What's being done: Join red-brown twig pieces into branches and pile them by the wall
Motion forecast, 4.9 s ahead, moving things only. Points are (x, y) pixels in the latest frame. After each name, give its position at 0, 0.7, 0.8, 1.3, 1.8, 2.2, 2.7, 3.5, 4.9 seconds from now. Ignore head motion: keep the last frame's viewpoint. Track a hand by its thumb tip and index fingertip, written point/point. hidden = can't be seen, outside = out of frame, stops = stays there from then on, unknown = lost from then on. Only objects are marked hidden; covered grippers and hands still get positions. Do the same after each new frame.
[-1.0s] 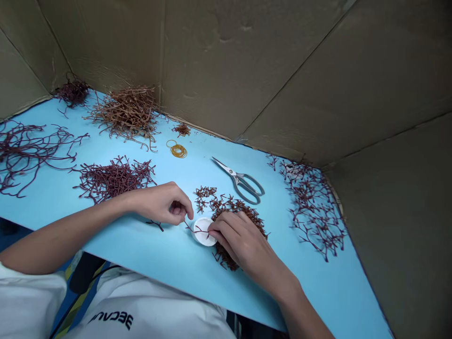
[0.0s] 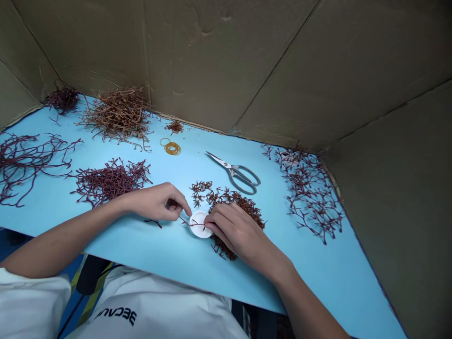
red-brown branching twig: (194, 224) (225, 190) (237, 182) (253, 167) (246, 166) (256, 167) (253, 169) (232, 177) (213, 186)
small brown twig sprig: hidden hidden hidden hidden hidden hidden (186, 194) (210, 198) (211, 199)
left hand: (173, 215)/(192, 219) (190, 187)/(195, 186) (194, 187)/(196, 183) (196, 189)/(198, 190) (192, 192)/(194, 194) (190, 192)/(191, 194) (180, 192)/(182, 195) (210, 200)/(205, 193) (210, 203)/(211, 200)
right hand: (207, 223)/(210, 227) (237, 201)/(234, 208) (243, 197)/(239, 207) (248, 180)/(244, 192) (241, 178)/(236, 186) (247, 180)/(240, 188) (245, 182)/(240, 190) (235, 193)/(230, 201) (219, 201)/(217, 206)

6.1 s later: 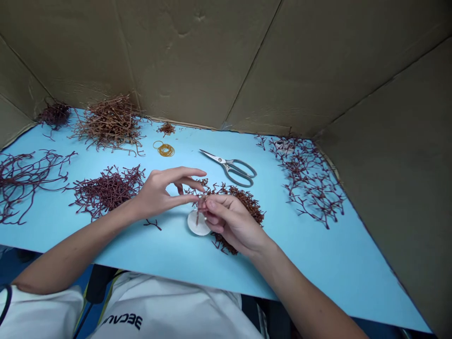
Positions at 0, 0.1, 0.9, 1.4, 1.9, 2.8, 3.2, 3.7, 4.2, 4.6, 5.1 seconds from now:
red-brown branching twig: (199, 210) (212, 197) (222, 185) (219, 189) (216, 187) (217, 184) (212, 194) (211, 194) (210, 196) (208, 198) (206, 200)
small brown twig sprig: hidden hidden (188, 195) (196, 183) (196, 186) (199, 186) (203, 195) (204, 196) (203, 197) (204, 199) (204, 202)
left hand: (199, 196)/(205, 177) (194, 188)/(199, 180) (184, 192)/(185, 194) (197, 182)/(194, 181) (198, 184)/(193, 184) (199, 184)/(195, 182) (204, 193)/(198, 189) (206, 196)/(199, 191) (205, 197)/(201, 193) (205, 202)/(200, 194) (207, 205)/(201, 198)
right hand: (206, 200)/(200, 210) (217, 192)/(210, 202) (232, 182)/(232, 189) (222, 190)/(226, 193) (221, 186)/(224, 189) (225, 184)/(223, 191) (218, 191)/(217, 198) (217, 191)/(216, 199) (215, 195)/(217, 202) (214, 197)/(215, 203) (211, 199)/(211, 206)

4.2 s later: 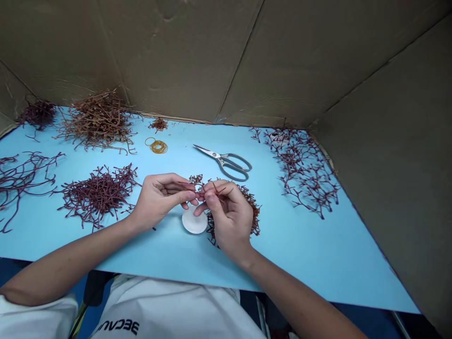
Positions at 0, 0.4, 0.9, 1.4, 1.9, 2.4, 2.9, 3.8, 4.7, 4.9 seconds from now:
red-brown branching twig: (203, 192) (201, 194) (199, 196) (199, 195) (219, 181) (210, 188) (197, 203) (195, 203) (194, 201) (201, 192)
small brown twig sprig: hidden hidden hidden hidden hidden (183, 189) (190, 187) (196, 199) (196, 197) hidden
left hand: (199, 194)/(194, 190) (198, 198)/(193, 190) (201, 202)/(195, 195) (204, 205)/(196, 197) (176, 184)/(183, 183) (182, 186)/(183, 189) (192, 185)/(190, 185) (197, 199)/(198, 195) (193, 196)/(198, 172) (189, 180)/(192, 179)
right hand: (208, 191)/(210, 198) (207, 193)/(208, 199) (204, 195)/(204, 202) (201, 194)/(201, 196) (224, 179)/(221, 182) (216, 184)/(213, 188) (203, 198)/(205, 204) (199, 201)/(202, 209) (200, 199)/(203, 204) (209, 190)/(212, 194)

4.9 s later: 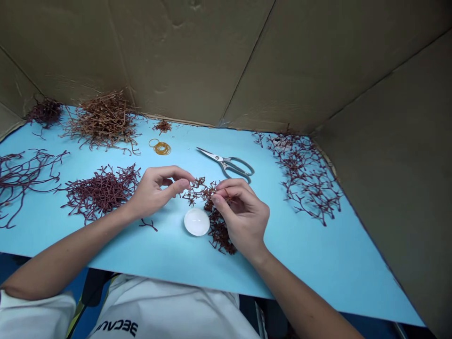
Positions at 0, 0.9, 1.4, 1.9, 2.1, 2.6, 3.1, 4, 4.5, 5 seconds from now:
red-brown branching twig: (205, 194) (204, 192) (202, 196) (208, 192) (208, 193) (203, 201) (203, 202) (202, 203) stops
small brown twig sprig: hidden hidden hidden hidden (184, 193) (198, 197) (202, 200) (202, 202) (200, 198) (199, 199)
left hand: (193, 182)/(196, 181) (190, 195)/(197, 195) (194, 200)/(202, 198) (180, 193)/(178, 193) (180, 190)/(180, 193) (199, 196)/(199, 195) (200, 199)/(201, 199) (200, 203)/(203, 203) (199, 199)/(201, 194) (200, 200)/(199, 199)
right hand: (213, 192)/(216, 197) (215, 198)/(214, 185) (207, 196)/(204, 198) (212, 191)/(211, 191) (212, 193)/(210, 195) (207, 204)/(207, 207) (204, 204)/(208, 206) (204, 205)/(206, 207) (204, 201)/(204, 203) (204, 201)/(202, 206)

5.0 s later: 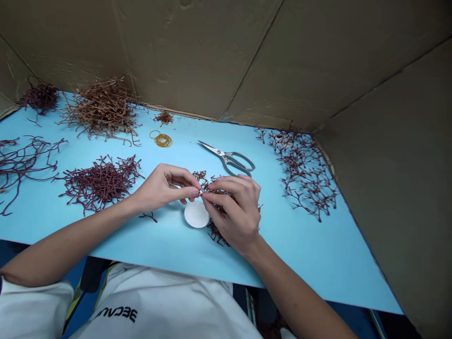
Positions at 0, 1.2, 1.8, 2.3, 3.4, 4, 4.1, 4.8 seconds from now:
red-brown branching twig: (202, 192) (295, 146) (276, 137) hidden hidden hidden hidden hidden
thin forked red-brown twig: hidden hidden hidden (145, 199) (139, 200) (170, 186) (180, 190) (190, 194)
left hand: (202, 193)/(201, 191) (308, 146)/(295, 143) (289, 139)/(283, 140) (223, 144)/(229, 146) (154, 167)/(161, 170) (169, 184)/(172, 180) (175, 191)/(181, 190) (181, 189)/(184, 189)
right hand: (205, 193)/(203, 198) (291, 143)/(292, 147) (291, 129)/(287, 130) (245, 161)/(235, 162) (161, 190)/(163, 192) (194, 184)/(193, 187) (204, 186)/(202, 188) (213, 210)/(204, 210)

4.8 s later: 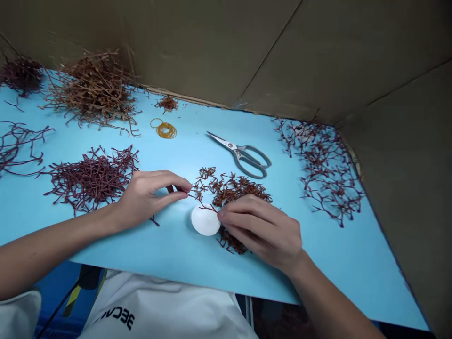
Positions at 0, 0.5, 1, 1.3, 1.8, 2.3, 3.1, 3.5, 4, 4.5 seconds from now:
thin forked red-brown twig: (203, 204) (200, 207) (203, 208) (205, 208) (202, 204) (191, 208) (193, 208) (203, 206) (201, 214) (201, 216)
left hand: (188, 192)/(191, 191) (186, 196)/(199, 200) (185, 197)/(194, 197) (185, 198)/(192, 197) (182, 195)/(186, 195) (180, 190)/(182, 192) (181, 189)/(181, 191) (184, 199)/(187, 201) (186, 204)/(189, 204) (186, 206)/(188, 206)
right hand: (226, 219)/(216, 220) (217, 225)/(211, 227) (220, 224)/(214, 223) (221, 218)/(219, 220) (219, 210)/(218, 209) (208, 211)/(207, 210) (209, 210)/(209, 210) (222, 205)/(223, 207) (223, 214)/(221, 215) (221, 215)/(221, 215)

